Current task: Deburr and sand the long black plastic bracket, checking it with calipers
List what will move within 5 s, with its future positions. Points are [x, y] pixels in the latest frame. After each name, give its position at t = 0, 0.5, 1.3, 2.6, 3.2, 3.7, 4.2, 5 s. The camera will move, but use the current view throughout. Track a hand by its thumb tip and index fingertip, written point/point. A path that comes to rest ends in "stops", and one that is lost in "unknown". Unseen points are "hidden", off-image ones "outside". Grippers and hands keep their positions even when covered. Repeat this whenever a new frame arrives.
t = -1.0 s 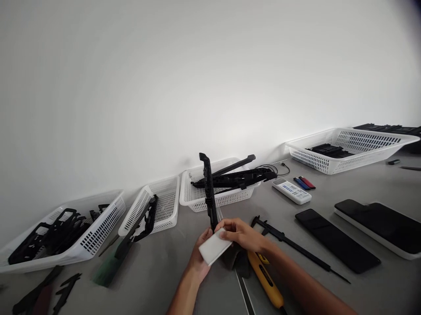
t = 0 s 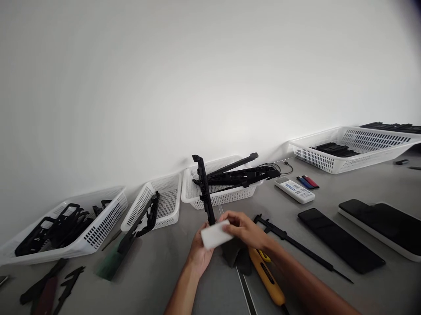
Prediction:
long black plastic bracket: [207, 197] [203, 198] [207, 205] [209, 215] [214, 241] [210, 241] [212, 250] [212, 255]
white and grey sanding block: [216, 234] [215, 237] [224, 225] [222, 221] [224, 221] [221, 226] [218, 232] [220, 225]
left hand: [212, 226]/[214, 225] [211, 225]/[211, 226] [215, 233]/[221, 228] [209, 224]/[217, 228] [212, 223]/[223, 230] [204, 219]/[214, 225] [207, 220]/[217, 229] [205, 221]/[218, 231]
right hand: [219, 229]/[218, 229] [220, 220]/[219, 224] [228, 217]/[230, 218] [228, 209]/[227, 212] [229, 208]/[229, 212] [226, 214]/[226, 217] stops

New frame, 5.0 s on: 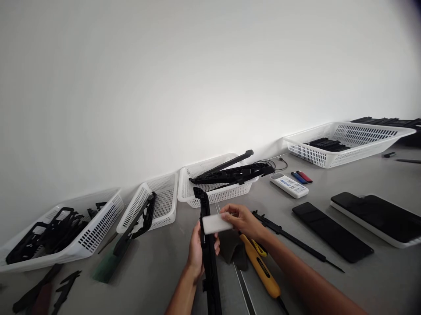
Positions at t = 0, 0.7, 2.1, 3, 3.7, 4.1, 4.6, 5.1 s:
long black plastic bracket: [209, 254] [215, 257] [218, 256] [228, 259] [223, 256] [229, 253] [228, 243] [222, 244]
white and grey sanding block: [217, 223] [221, 215] [224, 208] [237, 202] [227, 213] [236, 203] [232, 204] [227, 210]
left hand: [202, 220]/[215, 230] [211, 223]/[223, 238] [220, 231]/[231, 240] [233, 241]/[238, 235] [224, 232]/[231, 226] [231, 238]/[244, 243] [235, 244]/[234, 224] [216, 228]/[230, 260]
right hand: [221, 211]/[222, 214] [218, 222]/[218, 209] [222, 213]/[223, 197] [229, 206]/[230, 199] [218, 214]/[224, 198] [229, 199]/[233, 203] [232, 203]/[233, 186] [222, 213]/[223, 191]

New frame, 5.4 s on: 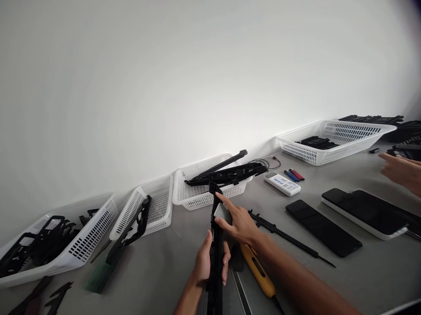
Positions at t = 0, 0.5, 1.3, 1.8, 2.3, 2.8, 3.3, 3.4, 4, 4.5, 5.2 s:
long black plastic bracket: [216, 249] [214, 249] [211, 247] [212, 245] [214, 234] [213, 233] [212, 232] [213, 231] [210, 226] [212, 222] [207, 213]
white and grey sanding block: [222, 214] [219, 225] [216, 222] [215, 223] [223, 210] [215, 224] [215, 217] [219, 211] [217, 212] [220, 214] [214, 225]
left hand: [210, 228]/[226, 263] [208, 227]/[227, 263] [206, 227]/[222, 238] [205, 227]/[223, 246] [210, 227]/[224, 236] [206, 226]/[221, 246] [206, 226]/[223, 238] [207, 226]/[223, 234] [204, 225]/[219, 237] [210, 227]/[215, 231] [207, 226]/[211, 228]
right hand: [215, 221]/[213, 197] [210, 231]/[207, 208] [210, 226]/[209, 202] [208, 232]/[204, 206] [218, 215]/[220, 191] [211, 222]/[212, 206] [213, 221]/[210, 202] [213, 219]/[211, 202] [213, 219]/[212, 204] [215, 218]/[214, 209] [218, 228]/[208, 213]

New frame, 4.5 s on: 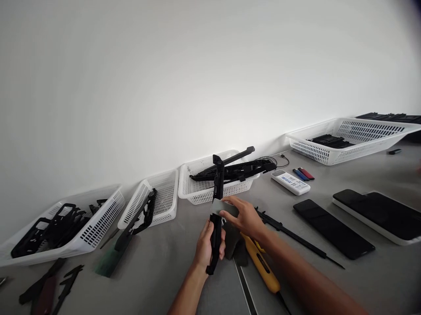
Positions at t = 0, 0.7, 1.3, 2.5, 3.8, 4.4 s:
long black plastic bracket: [216, 216] [211, 207] [211, 200] [209, 194] [219, 189] [219, 186]
white and grey sanding block: [224, 209] [218, 219] [221, 211] [222, 215] [219, 215] [226, 207]
left hand: [214, 220]/[219, 225] [211, 219]/[215, 222] [217, 223]/[223, 226] [219, 226]/[221, 226] [211, 222]/[216, 233] [211, 222]/[215, 233]
right hand: [219, 212]/[218, 204] [222, 222]/[212, 207] [223, 219]/[214, 204] [223, 224]/[216, 211] [220, 220]/[216, 208] [227, 212]/[224, 200]

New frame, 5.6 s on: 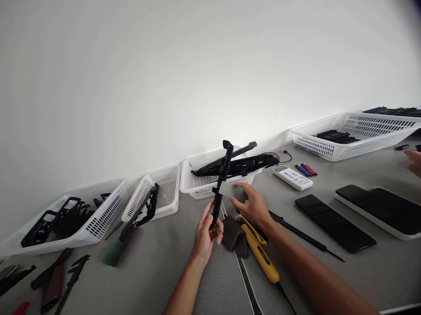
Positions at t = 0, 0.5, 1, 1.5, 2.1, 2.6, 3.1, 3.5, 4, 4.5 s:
long black plastic bracket: [220, 186] [218, 197] [218, 204] [216, 216] [218, 228] [219, 236] [219, 239] [219, 242] [216, 249] [220, 250]
white and grey sanding block: [231, 190] [227, 206] [223, 207] [228, 204] [228, 204] [225, 208] [224, 209] [226, 197] stops
left hand: [213, 213]/[214, 204] [215, 215]/[216, 203] [218, 215]/[214, 202] [217, 217]/[221, 209] [216, 215]/[218, 204] [214, 213]/[220, 210] [216, 215]/[222, 211] [216, 214]/[221, 208] [211, 211]/[226, 223] [213, 213]/[219, 220]
right hand: [230, 201]/[229, 189] [229, 210]/[225, 200] [228, 203]/[227, 202] [230, 200]/[228, 200] [230, 196]/[229, 196] [227, 199]/[226, 199] [226, 200]/[225, 200] [229, 196]/[229, 195] [227, 198]/[227, 198] [230, 195]/[231, 196]

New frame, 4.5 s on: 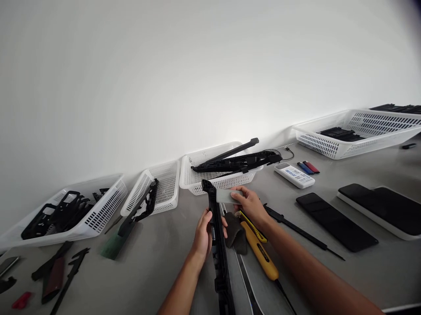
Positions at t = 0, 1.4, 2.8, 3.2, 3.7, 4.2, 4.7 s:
long black plastic bracket: [219, 246] [217, 257] [213, 253] [219, 247] [216, 243] [212, 239] [213, 236]
white and grey sanding block: [228, 196] [227, 195] [223, 209] [223, 197] [222, 204] [225, 197] [224, 196]
left hand: [212, 210]/[218, 216] [218, 214]/[225, 210] [207, 206]/[216, 213] [211, 209]/[223, 212] [210, 207]/[222, 225] [208, 206]/[218, 208] [207, 205]/[224, 223]
right hand: [230, 192]/[231, 193] [231, 191]/[231, 190] [222, 205]/[224, 207] [226, 194]/[227, 194] [225, 198]/[224, 198] [227, 194]/[227, 194] [227, 194]/[227, 193]

